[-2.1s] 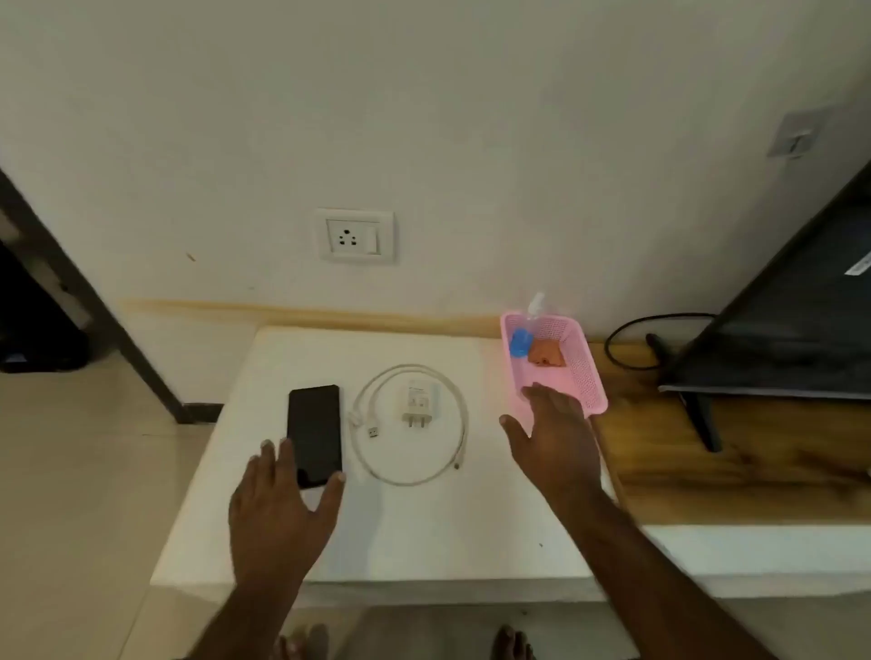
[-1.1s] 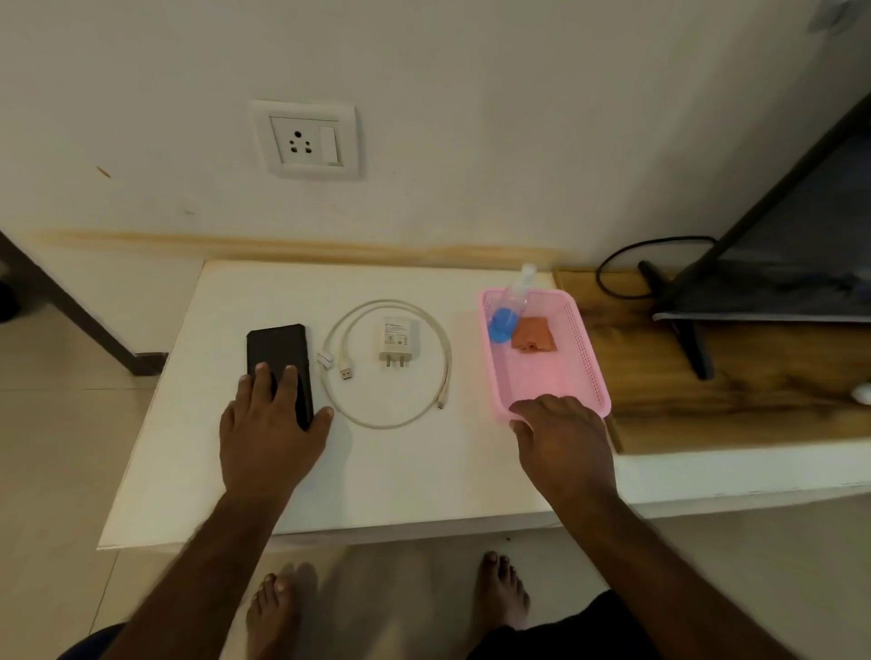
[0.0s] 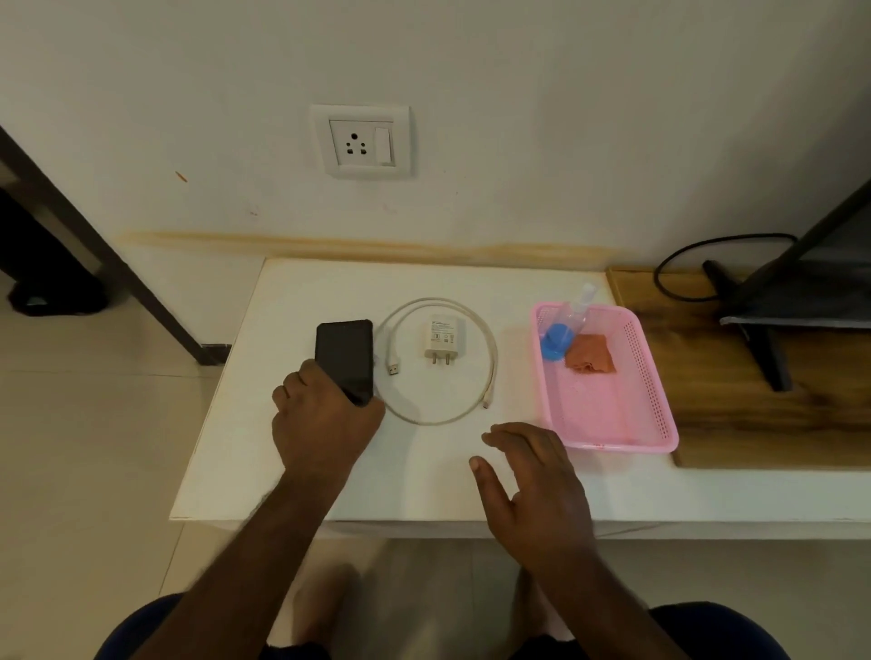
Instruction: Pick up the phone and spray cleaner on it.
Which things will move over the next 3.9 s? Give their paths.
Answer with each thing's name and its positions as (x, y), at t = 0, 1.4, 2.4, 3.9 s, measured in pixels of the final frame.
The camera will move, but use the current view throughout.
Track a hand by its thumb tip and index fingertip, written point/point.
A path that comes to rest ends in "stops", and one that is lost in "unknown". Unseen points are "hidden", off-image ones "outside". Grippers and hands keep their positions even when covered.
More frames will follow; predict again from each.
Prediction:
black smartphone: (344, 365) (440, 422) (425, 423) (425, 423)
clear spray bottle with blue liquid: (563, 329) (570, 329) (467, 385) (459, 381)
small clear bottle cap: (587, 294) (591, 294) (500, 330) (588, 373)
left hand: (377, 406)/(321, 383) (468, 415)/(419, 372) (475, 410)/(449, 367) (470, 408)/(444, 375)
right hand: (478, 460)/(485, 440) (566, 330)/(588, 326) (446, 390)/(473, 361) (577, 371)/(577, 354)

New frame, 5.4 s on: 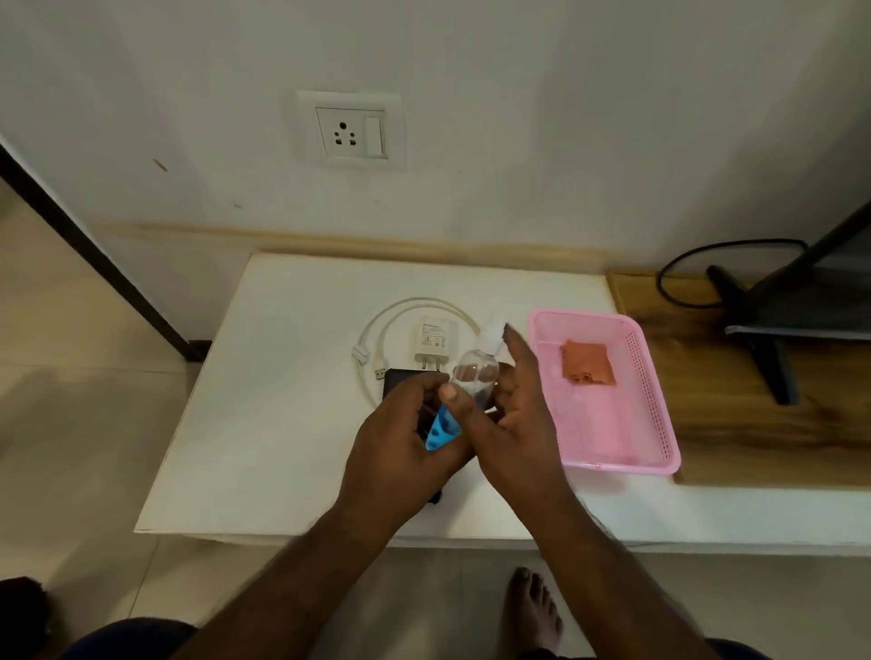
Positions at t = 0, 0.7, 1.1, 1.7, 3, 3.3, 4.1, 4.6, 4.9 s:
black smartphone: (408, 425) (412, 433) (409, 429) (414, 379) (390, 364) (394, 368) (401, 372) (396, 369) (389, 364)
clear spray bottle with blue liquid: (467, 389) (462, 452) (463, 446) (475, 410) (513, 393) (505, 393) (512, 389) (527, 385) (530, 383)
left hand: (488, 426)/(456, 383) (394, 414)/(379, 430) (371, 400)/(378, 420) (370, 370)/(417, 381) (350, 346)/(415, 343) (352, 348)/(418, 346) (360, 353)/(423, 355) (354, 350)/(419, 351) (346, 347)/(411, 348)
right hand: (448, 383)/(499, 321) (431, 431)/(453, 417) (438, 420)/(456, 409) (458, 395)/(468, 369) (478, 381)/(529, 300) (466, 396)/(503, 310) (467, 386)/(504, 318) (488, 380)/(529, 307) (487, 378)/(528, 309)

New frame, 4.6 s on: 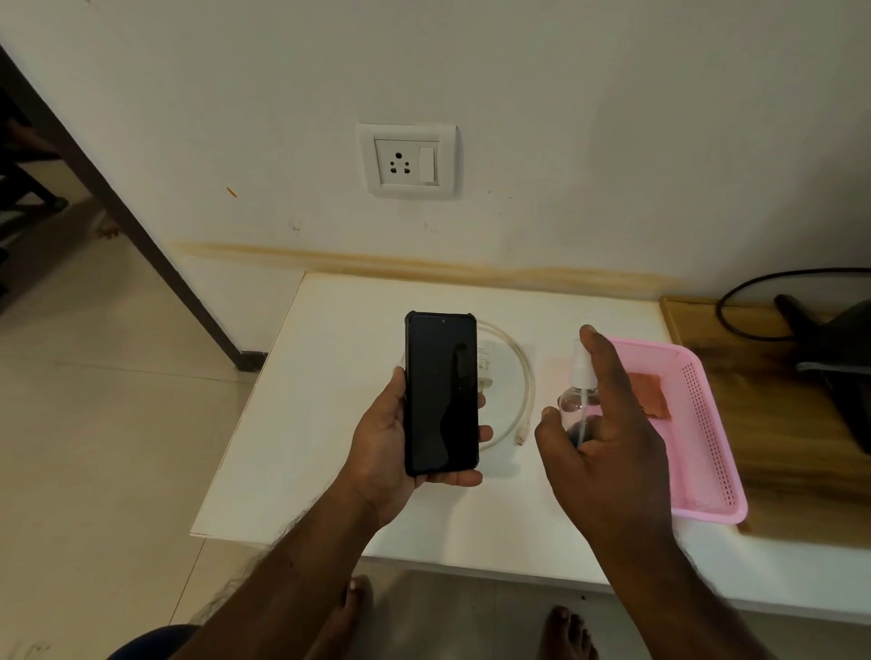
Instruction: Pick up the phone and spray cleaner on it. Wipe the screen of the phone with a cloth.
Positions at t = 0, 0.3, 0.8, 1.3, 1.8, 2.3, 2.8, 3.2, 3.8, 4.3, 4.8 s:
black smartphone: (442, 393) (435, 388) (410, 373) (407, 372) (405, 371) (404, 371) (411, 375) (420, 383) (422, 383) (429, 388) (431, 391)
clear spray bottle with blue liquid: (580, 419) (583, 418) (538, 435) (538, 435) (545, 433) (563, 426) (586, 417) (570, 425) (575, 425) (569, 418) (569, 418)
small orange cloth: (645, 396) (645, 396) (645, 396) (645, 396) (645, 396) (645, 396) (645, 396) (645, 396) (645, 396) (641, 394) (626, 386)
left hand: (402, 373)/(466, 376) (394, 370)/(457, 373) (370, 357)/(439, 358) (369, 357)/(435, 357) (367, 355)/(433, 355) (368, 355)/(433, 357) (378, 358)/(440, 360) (388, 366)/(449, 369) (391, 365)/(450, 367) stops
right hand: (537, 411)/(584, 339) (537, 409)/(583, 341) (499, 441)/(524, 356) (501, 442)/(526, 358) (511, 442)/(535, 360) (529, 419)/(573, 349) (556, 397)/(591, 370) (537, 423)/(571, 392) (536, 429)/(582, 379) (648, 395)/(657, 382) (626, 397)/(632, 391)

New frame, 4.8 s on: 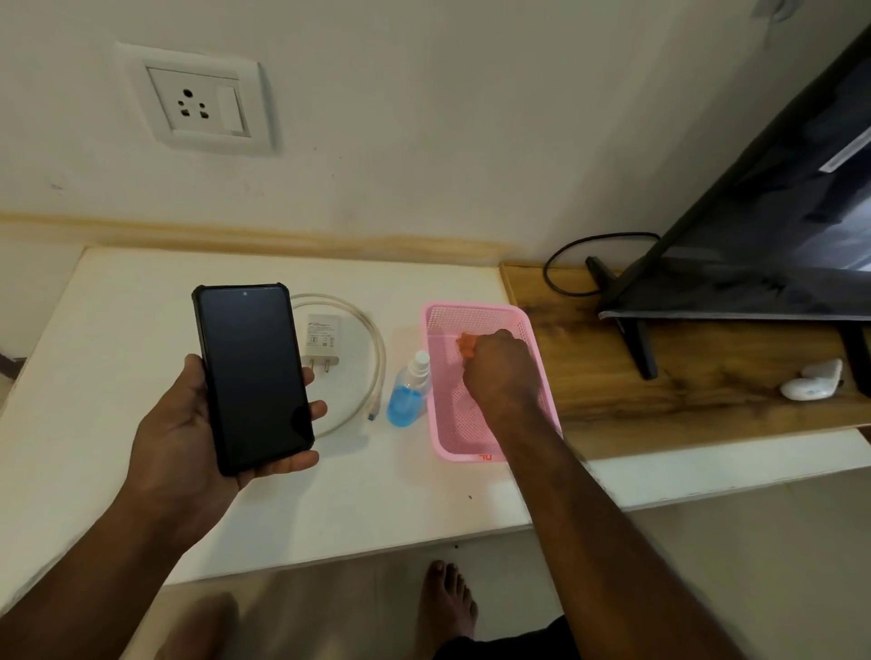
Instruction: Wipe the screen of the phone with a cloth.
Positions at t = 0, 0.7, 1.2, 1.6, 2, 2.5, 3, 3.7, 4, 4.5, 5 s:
black smartphone: (253, 377) (252, 371) (236, 383) (269, 402) (266, 421) (267, 409) (258, 419) (219, 383) (241, 395) (260, 413) (217, 379)
small orange cloth: (470, 347) (493, 278) (349, 317) (309, 316) (271, 324) (308, 317) (227, 346) (248, 384) (263, 367) (251, 349) (201, 433)
left hand: (200, 357)/(274, 347) (200, 352)/(272, 340) (188, 359)/(279, 357) (217, 357)/(315, 367) (233, 364)/(324, 370) (229, 363)/(319, 385) (222, 376)/(303, 384) (161, 342)/(261, 339) (192, 344)/(298, 359) (229, 362)/(317, 376) (151, 344)/(257, 345)
right hand: (470, 358)/(475, 351) (509, 275)/(503, 268) (354, 318)/(360, 301) (313, 328)/(310, 294) (283, 345)/(278, 308) (320, 344)/(313, 306) (241, 380)/(242, 330) (246, 430)/(254, 381) (260, 394)/(269, 359) (266, 376)/(256, 336) (222, 467)/(198, 428)

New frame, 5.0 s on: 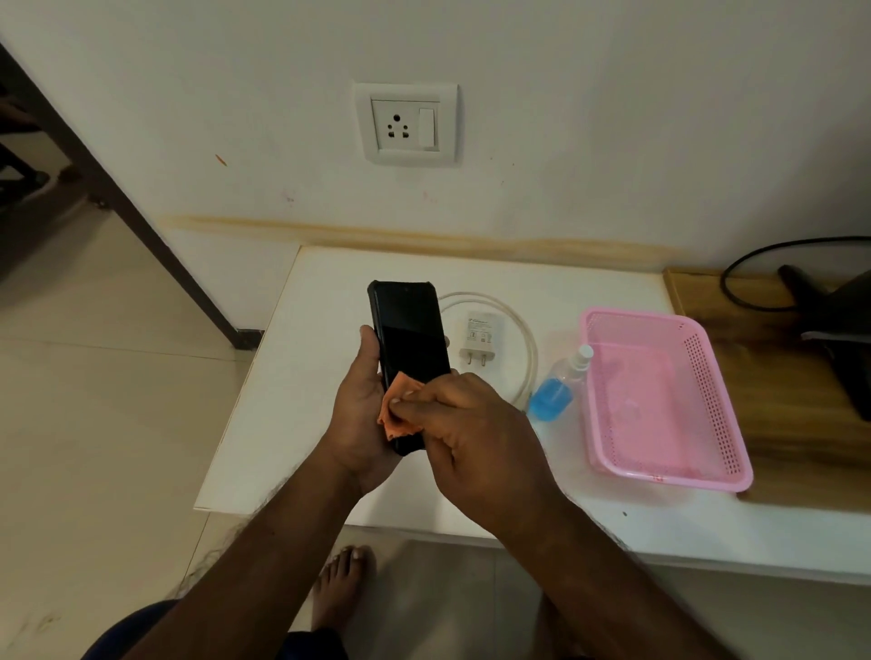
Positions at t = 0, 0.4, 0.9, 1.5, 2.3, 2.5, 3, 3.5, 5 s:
black smartphone: (411, 362) (448, 396) (454, 396) (397, 357) (427, 364) (448, 390) (452, 392) (405, 361) (427, 367)
small orange cloth: (401, 406) (441, 364) (493, 327) (430, 401) (411, 396) (443, 366) (467, 345) (412, 423) (458, 359)
left hand: (369, 327)/(442, 336) (424, 345)/(492, 371) (429, 355)/(498, 389) (350, 322)/(434, 332) (392, 339)/(459, 354) (418, 356)/(483, 375) (424, 355)/(496, 374) (358, 330)/(433, 331) (390, 332)/(471, 345)
right hand: (415, 438)/(399, 401) (453, 377)/(446, 350) (509, 341)/(497, 312) (433, 416)/(427, 398) (420, 404)/(409, 380) (454, 373)/(446, 349) (487, 357)/(468, 336) (417, 434)/(400, 409) (467, 376)/(457, 352)

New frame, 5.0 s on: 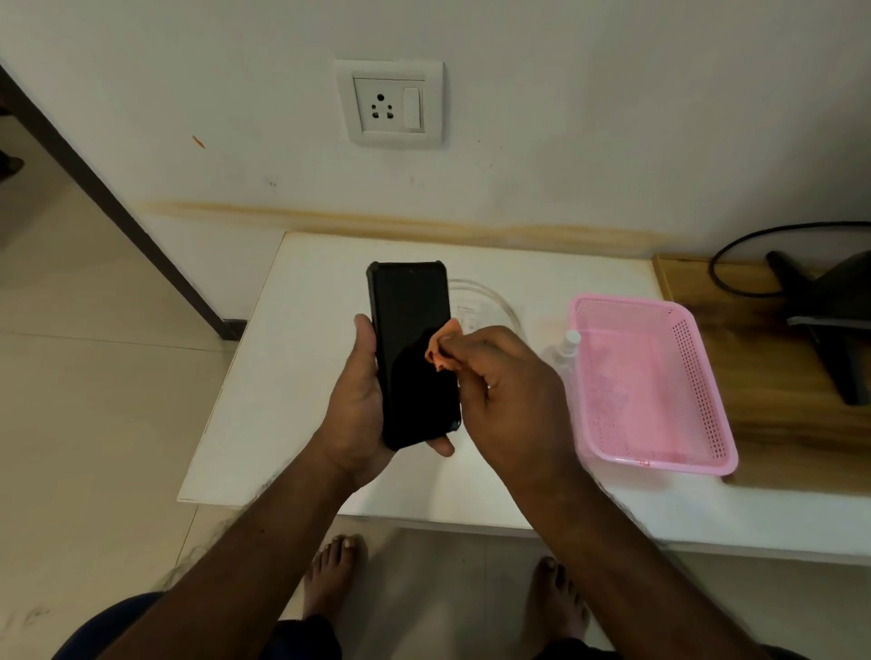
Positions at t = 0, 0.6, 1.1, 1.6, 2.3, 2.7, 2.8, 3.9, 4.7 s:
black smartphone: (412, 354) (361, 338) (383, 343) (440, 391) (397, 349) (440, 388) (445, 395) (391, 350) (397, 352)
small orange cloth: (444, 346) (411, 395) (386, 411) (445, 336) (397, 417) (432, 350) (453, 331) (443, 371) (445, 372)
left hand: (373, 318)/(458, 331) (310, 315)/(402, 318) (332, 321)/(408, 329) (419, 350)/(486, 371) (353, 320)/(427, 329) (414, 337)/(482, 370) (419, 344)/(490, 379) (339, 316)/(429, 326) (352, 313)/(431, 322)
right hand: (453, 362)/(443, 338) (415, 404)/(407, 386) (380, 407)/(376, 390) (451, 341)/(444, 312) (402, 422)/(388, 406) (448, 356)/(432, 333) (470, 340)/(455, 316) (451, 380)/(434, 365) (442, 377)/(442, 364)

